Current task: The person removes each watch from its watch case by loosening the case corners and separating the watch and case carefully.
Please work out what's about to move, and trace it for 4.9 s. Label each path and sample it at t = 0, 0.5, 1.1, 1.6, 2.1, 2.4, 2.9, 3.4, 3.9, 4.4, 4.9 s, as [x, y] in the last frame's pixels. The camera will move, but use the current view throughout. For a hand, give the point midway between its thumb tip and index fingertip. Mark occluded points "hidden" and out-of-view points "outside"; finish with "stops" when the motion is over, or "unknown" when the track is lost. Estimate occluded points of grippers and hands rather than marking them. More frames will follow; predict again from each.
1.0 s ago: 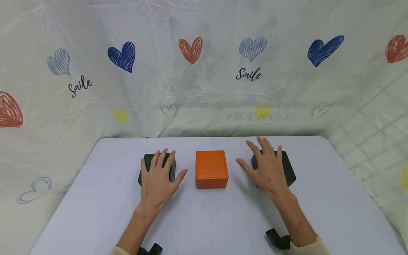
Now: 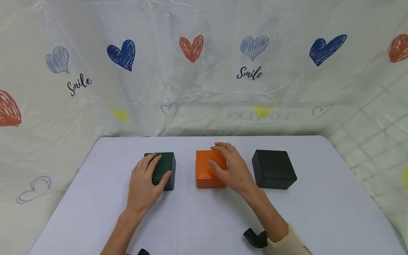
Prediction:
left hand: [170, 165] [167, 168] [163, 168] [160, 169] [154, 170] [154, 173] [153, 175] stops
right hand: [216, 156] [208, 159] [198, 161] [189, 163] [181, 165] [177, 167] [173, 169] [169, 169] [172, 168] stops

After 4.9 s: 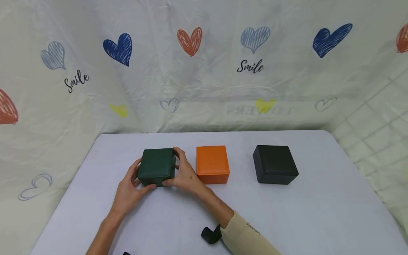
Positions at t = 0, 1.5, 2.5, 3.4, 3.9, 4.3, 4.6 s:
dark green watch box: [157, 168] [156, 165] [156, 164] [157, 157] stops
right hand: [173, 165] [171, 155] [170, 149] [171, 147] [171, 149] [170, 151] [170, 154]

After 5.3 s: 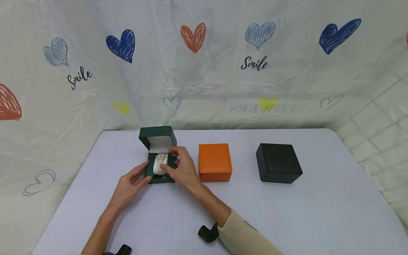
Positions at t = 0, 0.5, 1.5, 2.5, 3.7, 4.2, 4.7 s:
left hand: [155, 170] [154, 170] [155, 170] [154, 169] [154, 160] stops
right hand: [169, 158] [165, 163] [165, 164] [163, 162] [162, 163] [160, 164] [159, 166]

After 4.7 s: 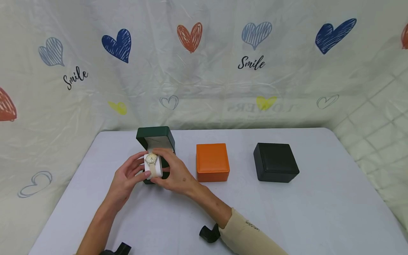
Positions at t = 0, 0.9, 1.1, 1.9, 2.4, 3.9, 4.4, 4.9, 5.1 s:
cream strap wristwatch: [152, 164] [155, 164] [155, 165] [152, 166] [153, 169] [153, 172] stops
white watch cushion: [152, 166] [155, 167] [155, 168] [152, 169] [152, 172] stops

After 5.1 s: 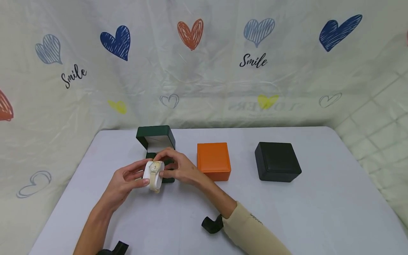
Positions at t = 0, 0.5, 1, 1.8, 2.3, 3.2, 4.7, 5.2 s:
cream strap wristwatch: [154, 173] [153, 172] [153, 172] [152, 171] [154, 170] [156, 170] [159, 163] [161, 162]
white watch cushion: [152, 175] [151, 174] [150, 174] [149, 173] [150, 173] [152, 172] [152, 166] [151, 163]
left hand: [154, 171] [152, 171] [152, 170] [151, 169] [152, 168] [153, 169] [154, 164] [154, 162]
right hand: [161, 168] [161, 167] [160, 166] [161, 165] [161, 165] [163, 165] [163, 157] [164, 155]

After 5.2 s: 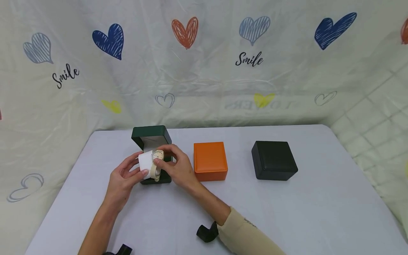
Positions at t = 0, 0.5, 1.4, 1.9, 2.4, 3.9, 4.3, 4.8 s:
cream strap wristwatch: [157, 162] [159, 161] [163, 162] [163, 163] [162, 165] [162, 167] stops
right hand: [160, 156] [161, 154] [167, 152] [169, 153] [168, 155] [167, 157] stops

